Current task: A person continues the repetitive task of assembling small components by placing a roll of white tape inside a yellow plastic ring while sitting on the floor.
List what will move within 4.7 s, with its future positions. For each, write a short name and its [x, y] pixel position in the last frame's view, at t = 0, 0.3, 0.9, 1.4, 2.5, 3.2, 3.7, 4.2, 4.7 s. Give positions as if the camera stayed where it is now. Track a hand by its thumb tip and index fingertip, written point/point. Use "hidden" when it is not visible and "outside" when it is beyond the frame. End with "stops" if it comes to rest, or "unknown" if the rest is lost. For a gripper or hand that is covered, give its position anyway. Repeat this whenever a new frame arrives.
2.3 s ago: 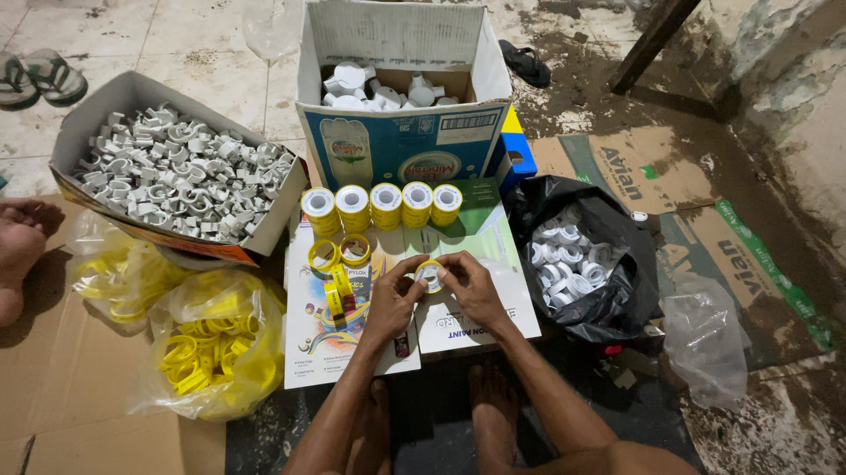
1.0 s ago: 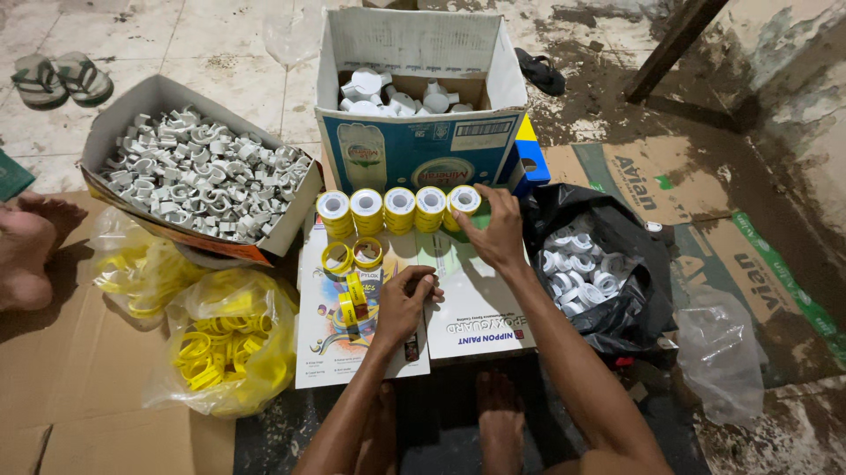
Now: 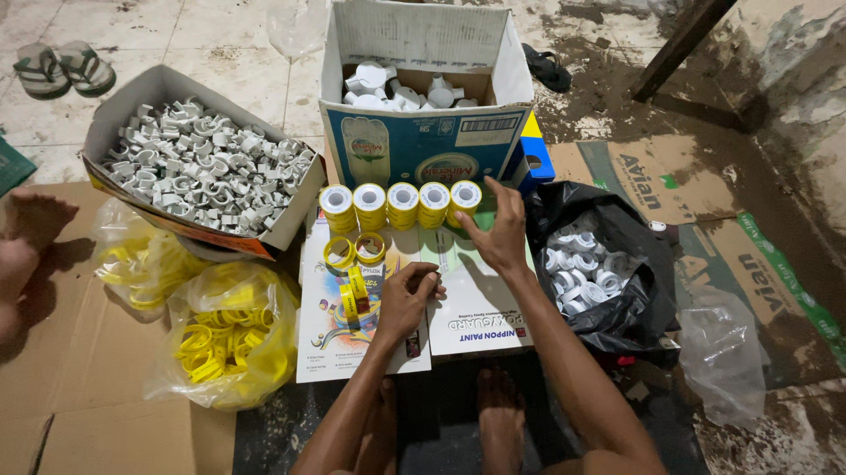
yellow plastic ring: [349, 303] [349, 303] [351, 305] [365, 296] [442, 274] [450, 277] stops
left hand: [433, 275]/[439, 269] [438, 278]/[442, 272] [371, 304]/[342, 285] [385, 309]/[372, 309] [450, 291]/[442, 252] [461, 298]/[448, 257] [454, 294]/[445, 258] [447, 302]/[447, 256] [447, 286]/[447, 257]
right hand: [459, 215]/[487, 180] [456, 259]/[471, 240] [455, 267]/[460, 263] [461, 266]/[462, 262] [583, 275]/[592, 273] [587, 287]/[603, 282] [453, 290]/[466, 254] [448, 290]/[459, 256] [458, 281]/[461, 260]

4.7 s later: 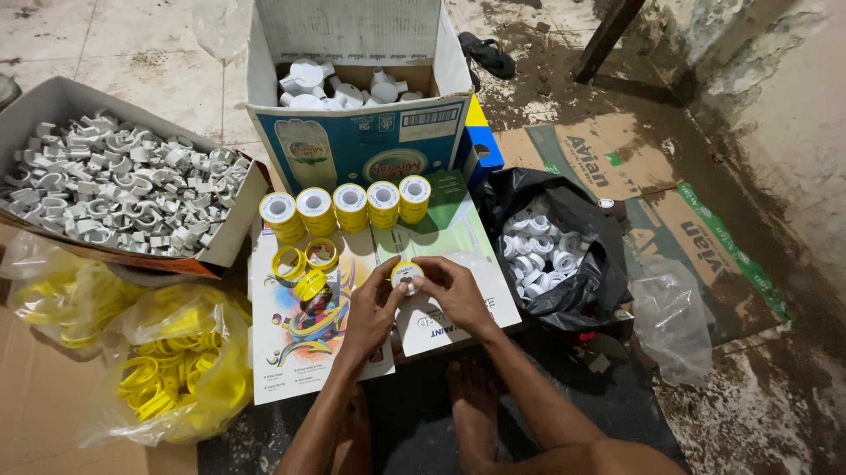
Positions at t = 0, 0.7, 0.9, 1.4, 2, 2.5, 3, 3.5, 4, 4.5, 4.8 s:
yellow plastic ring: [407, 276] [403, 284] [400, 283] [399, 279] [415, 271] [438, 209] stops
white tape roll: [408, 278] [403, 284] [400, 283] [399, 279] [415, 271] [438, 207] stops
yellow plastic ring: [311, 285] [311, 285] [311, 285] [311, 285] [311, 285] [311, 285] [311, 285] [311, 285] [307, 281] [420, 290] [414, 288]
left hand: [400, 286]/[398, 257] [400, 284]/[399, 265] [396, 283]/[395, 264] [396, 280]/[392, 261] [397, 276]/[391, 262] [394, 280]/[393, 271] [394, 281]/[395, 273] [401, 288]/[399, 280] [325, 289]/[310, 291] [429, 308]/[408, 271] [425, 307]/[409, 269]
right hand: [411, 280]/[412, 258] [412, 276]/[411, 267] [459, 246]/[467, 232] [451, 254]/[461, 235] [408, 285]/[416, 258] [435, 224]/[447, 198] [435, 254]/[450, 222] [417, 280]/[417, 274] [418, 281]/[419, 272] [513, 244]/[514, 235] [520, 258]/[511, 240]

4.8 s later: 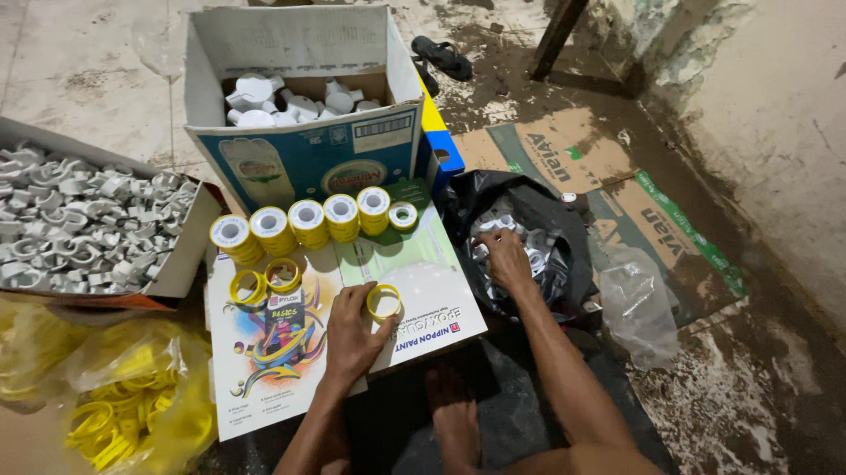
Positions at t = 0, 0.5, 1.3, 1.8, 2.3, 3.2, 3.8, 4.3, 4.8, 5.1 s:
yellow plastic ring: [383, 302] [385, 302] [382, 303] [381, 302] [378, 304] [378, 303] [380, 302] [382, 305] [376, 303] [399, 253]
white tape roll: hidden hidden [463, 242] [440, 258] [385, 291] [377, 301] [378, 302] [381, 304] [375, 302] [398, 252]
white tape roll: hidden hidden [474, 252] [441, 266] stops
left hand: [395, 320]/[376, 284] [392, 322]/[376, 284] [390, 320]/[374, 284] [389, 320]/[370, 283] [387, 319]/[373, 284] [385, 319]/[372, 285] [386, 316]/[366, 278] [375, 308]/[369, 285] [372, 305]/[361, 285] [362, 297]/[358, 288]
right hand: [489, 260]/[479, 243] [475, 250]/[475, 250] [467, 264]/[468, 245] [441, 278]/[442, 260] [387, 311]/[397, 273] [383, 301]/[382, 280] [393, 289]/[391, 273] [393, 297]/[391, 285] [371, 327]/[379, 280] [397, 271]/[410, 239]

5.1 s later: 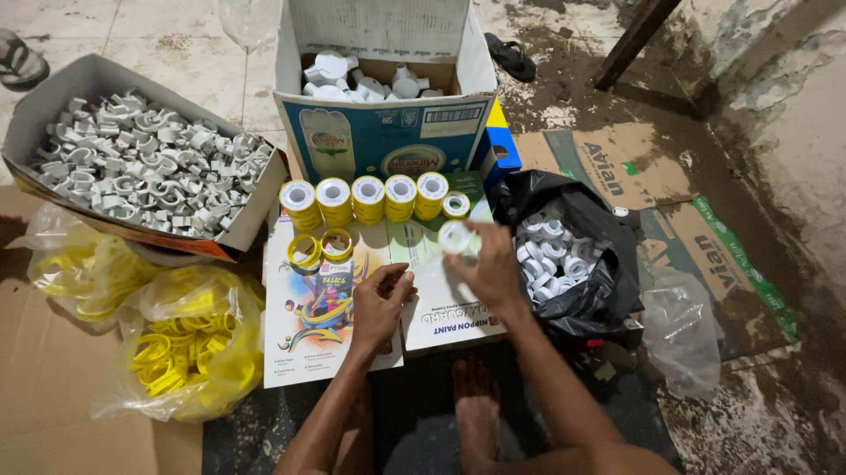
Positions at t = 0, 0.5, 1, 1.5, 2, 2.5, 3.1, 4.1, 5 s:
yellow plastic ring: [455, 237] [460, 199] stops
white tape roll: [455, 236] [460, 197] stops
yellow plastic ring: [337, 245] [337, 245] [337, 245] [337, 245] [342, 249] [399, 263] [407, 273] [413, 274] [418, 279]
white tape roll: [491, 253] [491, 253] [491, 253] [491, 253] [491, 253] [491, 253] [451, 260] [413, 276] [418, 283]
left hand: [410, 276]/[407, 267] [410, 278]/[409, 270] [410, 278]/[410, 272] [413, 278]/[412, 267] [355, 268]/[348, 259] [387, 268]/[395, 275] [386, 271]/[397, 276] [411, 279]/[406, 268] [413, 282]/[411, 271]
right hand: [449, 255]/[466, 227] [455, 214]/[468, 185] [453, 217]/[465, 185] [430, 270]/[432, 257] [432, 283]/[429, 276] [452, 270]/[457, 261] [441, 269]/[452, 238] [421, 278]/[419, 249] [424, 276]/[422, 264]

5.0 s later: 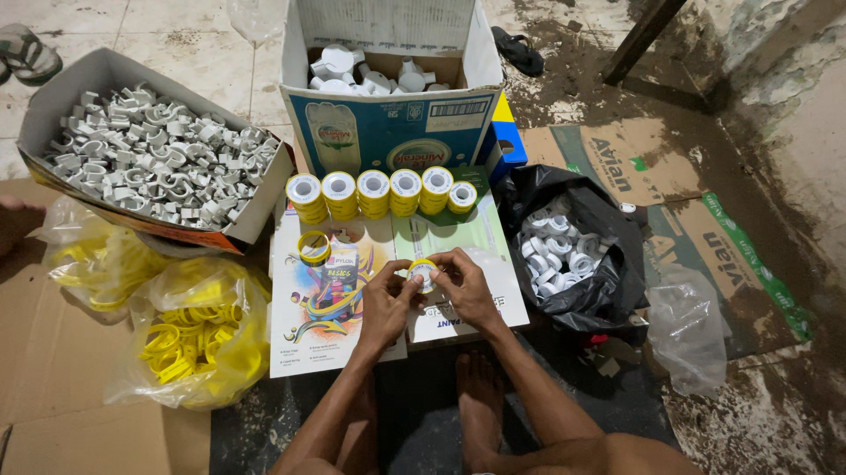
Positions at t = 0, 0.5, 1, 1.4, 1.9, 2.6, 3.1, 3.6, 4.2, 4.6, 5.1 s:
yellow plastic ring: [423, 273] [422, 276] [428, 268] [473, 206] [467, 192] stops
white tape roll: [423, 277] [422, 277] [428, 267] [473, 204] [466, 189] stops
yellow plastic ring: [313, 247] [313, 247] [313, 247] [313, 247] [313, 247] [313, 247] [316, 246] [373, 249] [434, 274] stops
left hand: [418, 276]/[416, 265] [418, 276]/[415, 270] [416, 271]/[410, 266] [414, 272]/[413, 272] [413, 273]/[413, 273] [415, 277]/[415, 274] [339, 256]/[310, 238] [386, 253]/[358, 224] [441, 288]/[430, 251] stops
right hand: [429, 271]/[427, 258] [430, 269]/[426, 259] [421, 279]/[428, 244] [462, 220]/[485, 189] [459, 207]/[475, 174] [442, 259]/[449, 242] [441, 261]/[443, 249] [445, 265]/[446, 252] [545, 254]/[552, 247] [540, 244]/[554, 233] [558, 239]/[561, 224]

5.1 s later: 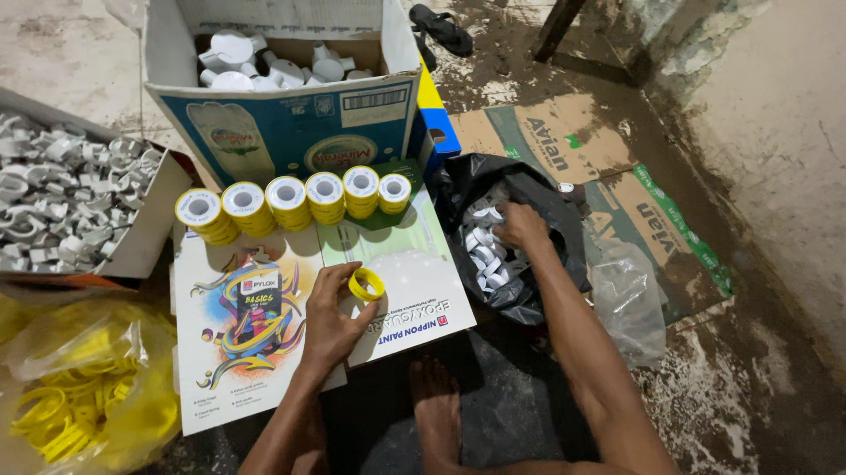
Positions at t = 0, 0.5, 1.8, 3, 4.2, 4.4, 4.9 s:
small stack of white tape rolls: hidden hidden hidden hidden [476, 250] [478, 246] [442, 228]
left hand: [376, 302]/[359, 264] [377, 301]/[359, 266] [367, 300]/[343, 266] stops
right hand: [496, 228]/[498, 212] [492, 215]/[494, 214] [425, 279]/[417, 270] [481, 257]/[507, 244] [479, 266]/[478, 237] [480, 264]/[482, 235] [445, 245]/[446, 212]

